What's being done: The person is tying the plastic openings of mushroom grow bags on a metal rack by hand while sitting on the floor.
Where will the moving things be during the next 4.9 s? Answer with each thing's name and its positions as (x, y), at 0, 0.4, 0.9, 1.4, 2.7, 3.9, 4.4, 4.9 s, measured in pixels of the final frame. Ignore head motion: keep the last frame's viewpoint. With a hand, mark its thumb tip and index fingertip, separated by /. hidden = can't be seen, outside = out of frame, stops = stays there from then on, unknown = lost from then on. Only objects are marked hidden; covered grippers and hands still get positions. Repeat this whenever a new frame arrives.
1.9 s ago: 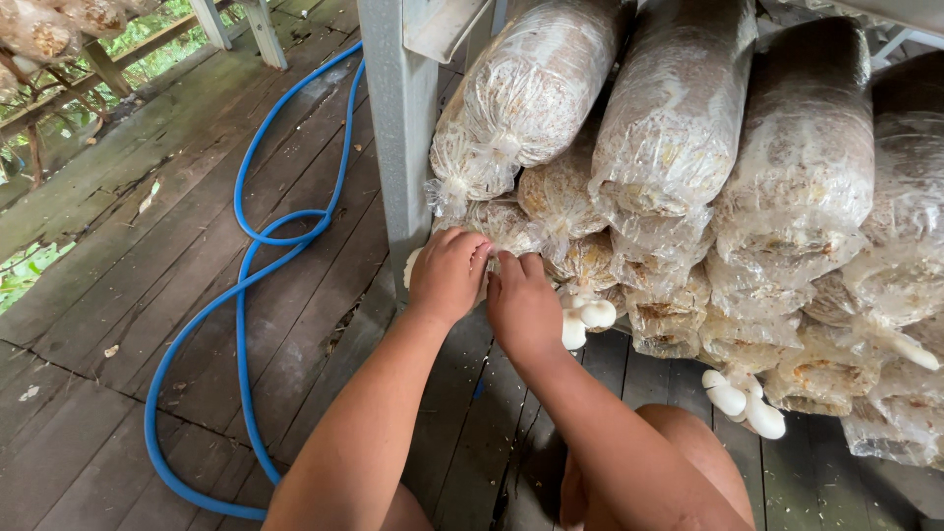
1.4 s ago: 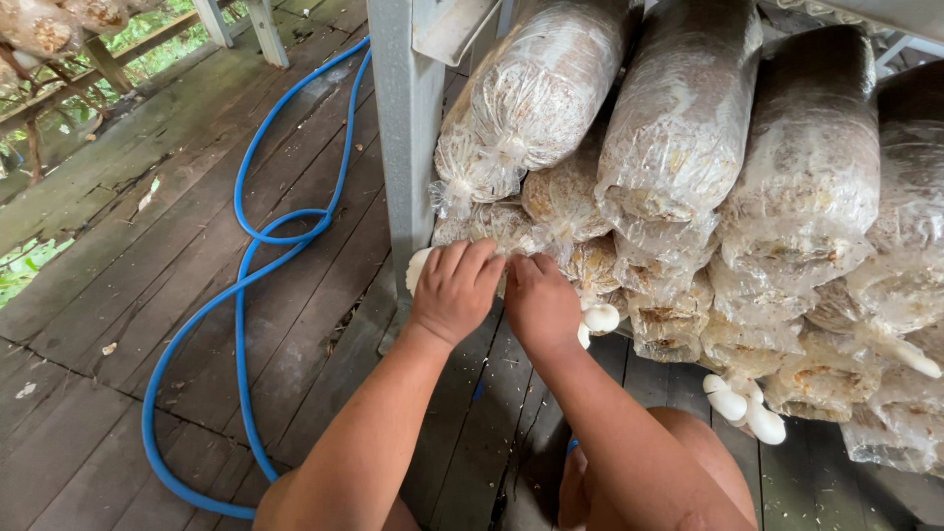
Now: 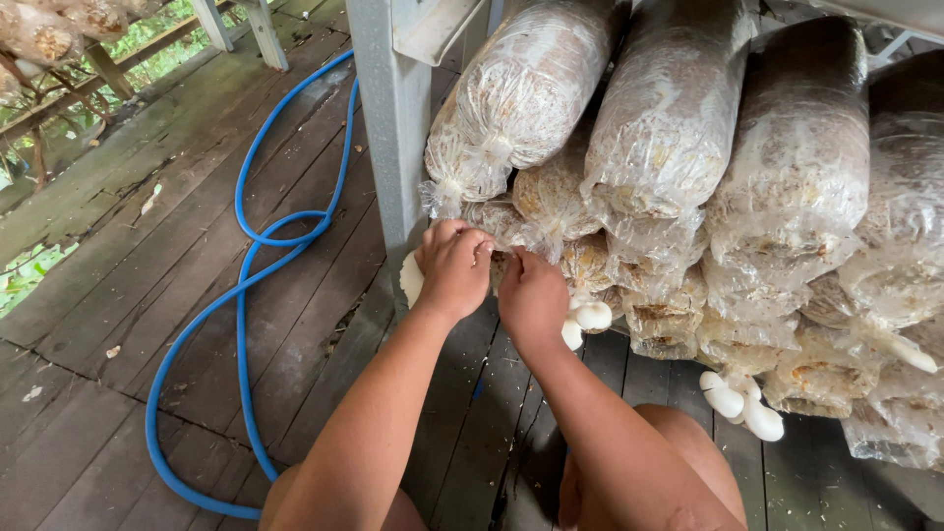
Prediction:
left hand: (488, 247)/(488, 244) (484, 250)/(484, 246) (481, 237)/(477, 243) (496, 246)/(494, 235) (505, 272)/(506, 266) (507, 272)/(511, 269) (495, 280)/(505, 277) (497, 280)/(506, 280)
right hand: (512, 256)/(511, 250) (512, 261)/(509, 259) (518, 259)/(514, 273) (519, 252)/(506, 265) (521, 266)/(509, 263) (507, 293)/(503, 285) (504, 287)/(508, 286) (509, 282)/(506, 273)

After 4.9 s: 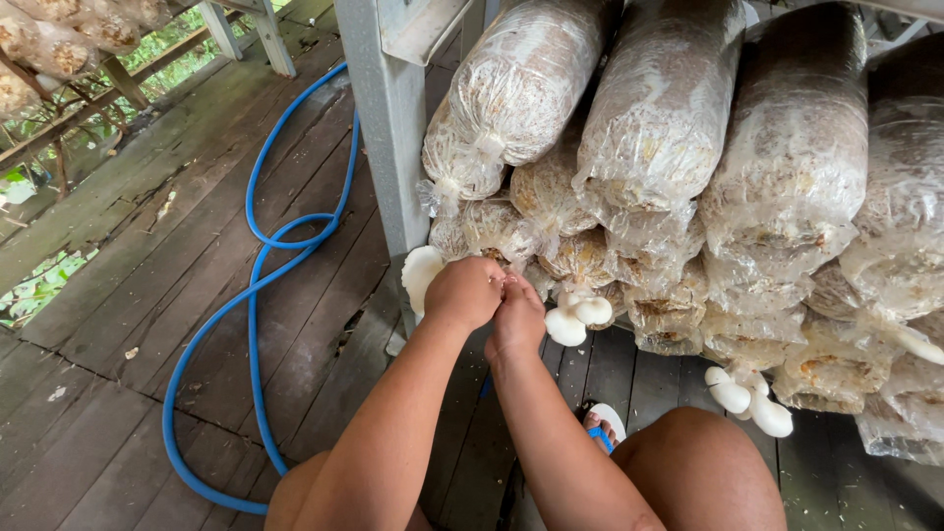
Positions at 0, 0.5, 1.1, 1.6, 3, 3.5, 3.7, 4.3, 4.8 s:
left hand: (497, 278)/(507, 278) (499, 274)/(503, 275) (500, 273)/(506, 277) (514, 252)/(520, 266) (487, 228)/(480, 243) (470, 250)/(470, 245) (474, 240)/(471, 246) (473, 235)/(473, 241) (464, 258)/(463, 255)
right hand: (511, 280)/(508, 271) (514, 276)/(508, 271) (520, 272)/(511, 276) (532, 270)/(516, 278) (505, 264)/(517, 246) (519, 252)/(518, 236) (509, 255)/(503, 242) (489, 244)/(478, 232) (490, 246)/(482, 231)

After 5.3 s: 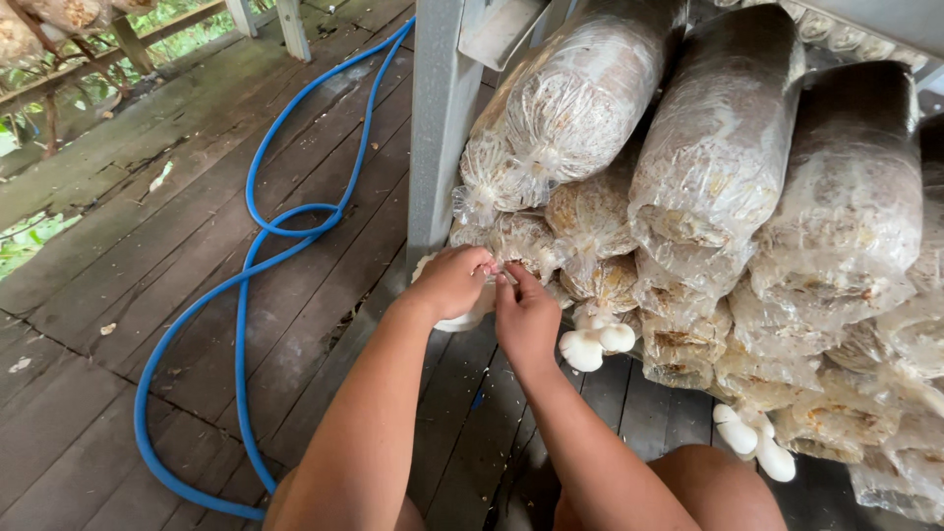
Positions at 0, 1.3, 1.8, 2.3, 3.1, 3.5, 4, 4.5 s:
plastic-wrapped mushroom grow bag: (516, 242) (514, 243) (514, 242) (518, 243) (513, 238) (513, 234) (507, 232) (503, 226)
left hand: (483, 267)/(490, 274) (486, 280)/(490, 281) (487, 279)/(495, 280) (491, 265)/(485, 262) (498, 260)/(501, 261) (498, 259)/(499, 258) (494, 254)/(490, 272) (486, 248)/(484, 256)
right hand: (500, 280)/(506, 268) (501, 291)/(499, 275) (502, 288)/(499, 272) (500, 285)/(498, 275) (498, 287)/(500, 263) (507, 278)/(502, 268) (509, 260)/(513, 257) (497, 248)/(503, 251)

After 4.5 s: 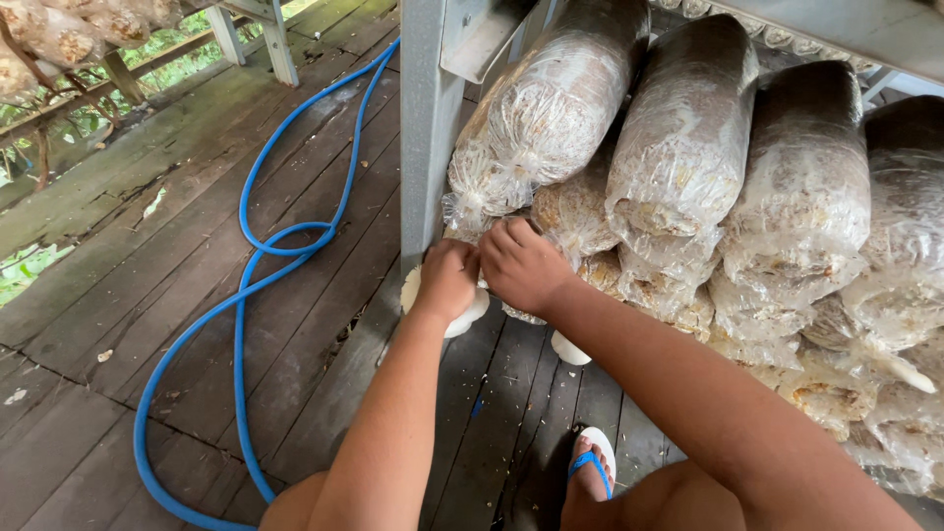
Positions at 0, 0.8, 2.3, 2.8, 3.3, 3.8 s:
plastic-wrapped mushroom grow bag: (494, 230) (495, 233) (511, 252) stops
left hand: (479, 253)/(478, 261) (474, 270)/(479, 268) (487, 280)/(480, 282) (491, 277)/(487, 269) (490, 277)/(475, 247) (487, 269)/(471, 248)
right hand: (489, 250)/(495, 253) (485, 254)/(493, 260) (499, 287)/(502, 290) (500, 287)/(504, 296) stops

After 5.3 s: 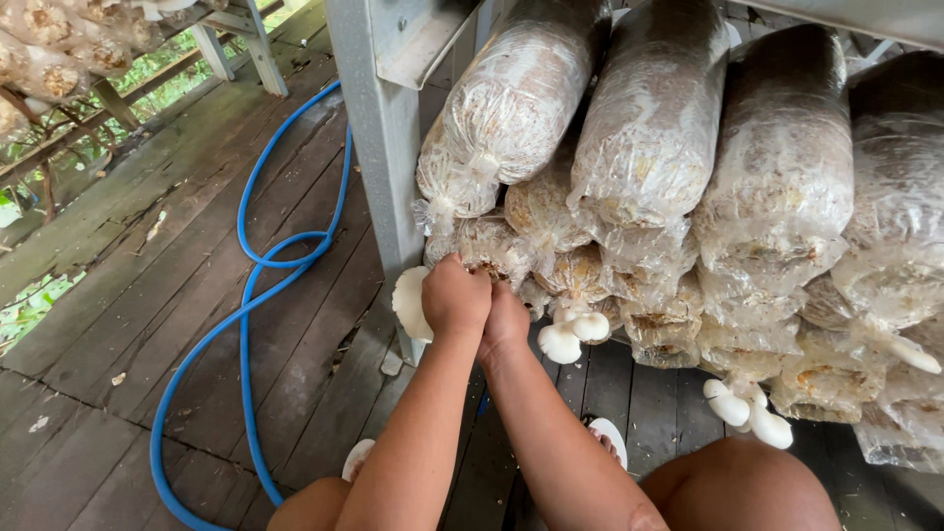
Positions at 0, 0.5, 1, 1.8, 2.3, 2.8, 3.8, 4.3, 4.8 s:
left hand: (475, 275)/(467, 268) (467, 269)/(464, 261) (456, 265)/(461, 260) (451, 292)/(460, 280) (452, 297)/(450, 286) (471, 282)/(462, 283) (485, 257)/(477, 254) (494, 256)/(492, 245) (528, 244)/(533, 228)
right hand: (485, 286)/(483, 291) (483, 288)/(480, 294) (478, 285)/(480, 299) (485, 348)/(480, 317) (482, 361)/(478, 333) (486, 288)/(476, 306) (485, 296)/(505, 263) (495, 311)/(495, 285) (547, 267)/(553, 249)

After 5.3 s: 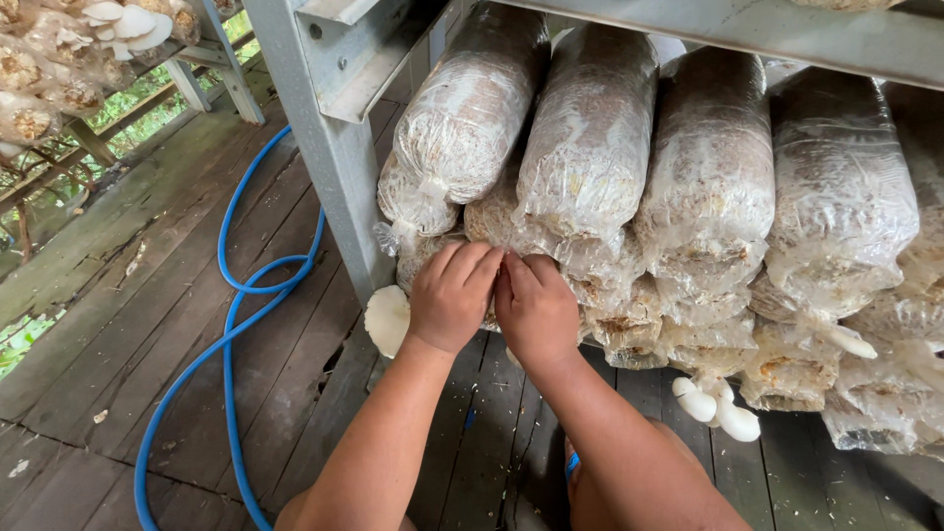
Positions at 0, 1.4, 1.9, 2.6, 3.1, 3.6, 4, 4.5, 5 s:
left hand: (498, 258)/(503, 245) (494, 264)/(500, 273) (483, 270)/(487, 276) (488, 275)/(497, 275) (483, 276)/(486, 282) (489, 270)/(491, 262) (501, 249)/(501, 251) (497, 233)/(495, 247) (499, 235)/(496, 246)
right hand: (509, 267)/(508, 255) (505, 268)/(498, 273) (523, 280)/(511, 289) (516, 279)/(507, 291) (523, 282)/(510, 308) (518, 294)/(545, 267) (523, 272)/(522, 258) (537, 262)/(526, 262) (533, 266)/(525, 262)

